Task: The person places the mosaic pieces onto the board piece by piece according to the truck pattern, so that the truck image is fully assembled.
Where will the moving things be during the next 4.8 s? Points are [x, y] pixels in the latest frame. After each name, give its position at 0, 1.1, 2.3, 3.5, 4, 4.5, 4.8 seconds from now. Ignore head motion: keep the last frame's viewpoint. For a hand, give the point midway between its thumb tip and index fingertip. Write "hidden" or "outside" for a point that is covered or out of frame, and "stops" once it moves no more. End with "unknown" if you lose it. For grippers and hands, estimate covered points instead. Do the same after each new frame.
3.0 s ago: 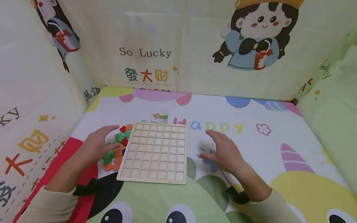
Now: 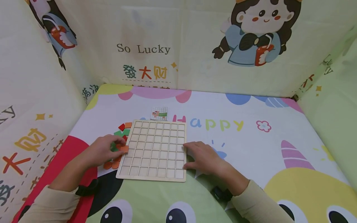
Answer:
left hand: [123, 151] [129, 156] [119, 149] stops

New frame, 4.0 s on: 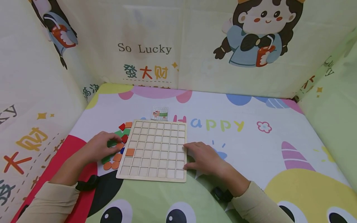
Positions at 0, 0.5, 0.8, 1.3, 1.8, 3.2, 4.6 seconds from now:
orange square tile: [119, 146] [119, 146] [119, 146] [119, 145] [121, 145] [138, 153] [139, 153]
left hand: [119, 148] [120, 148] [119, 148] [118, 148] [121, 147] [138, 155] [134, 153]

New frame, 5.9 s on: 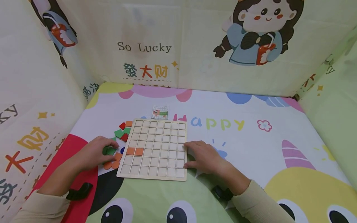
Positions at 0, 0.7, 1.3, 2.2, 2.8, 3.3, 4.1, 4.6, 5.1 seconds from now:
orange square tile: [118, 157] [118, 153] [119, 151] [137, 149] [146, 152] stops
left hand: [115, 157] [117, 156] [117, 154] [135, 151] [145, 154] [146, 155] [146, 154] [141, 154] [139, 154]

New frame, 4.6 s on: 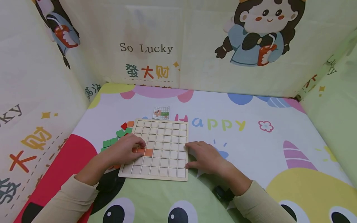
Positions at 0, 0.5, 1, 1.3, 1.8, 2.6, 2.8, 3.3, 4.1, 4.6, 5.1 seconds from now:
left hand: [143, 153] [140, 154] [141, 154] [139, 152] [130, 147] [126, 146] [125, 146] [123, 141] [125, 140] [122, 142] [120, 144]

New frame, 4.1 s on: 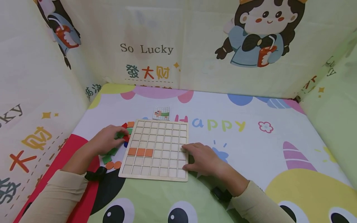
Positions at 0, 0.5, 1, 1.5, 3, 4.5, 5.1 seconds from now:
orange square tile: hidden hidden hidden hidden [126, 137] [144, 142] [149, 145]
left hand: [125, 140] [122, 142] [120, 145] [120, 146] [125, 139] [145, 143] [150, 146]

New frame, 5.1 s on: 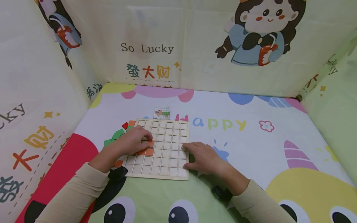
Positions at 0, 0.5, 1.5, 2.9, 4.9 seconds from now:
left hand: [150, 145] [151, 146] [151, 146] [129, 124] [128, 129]

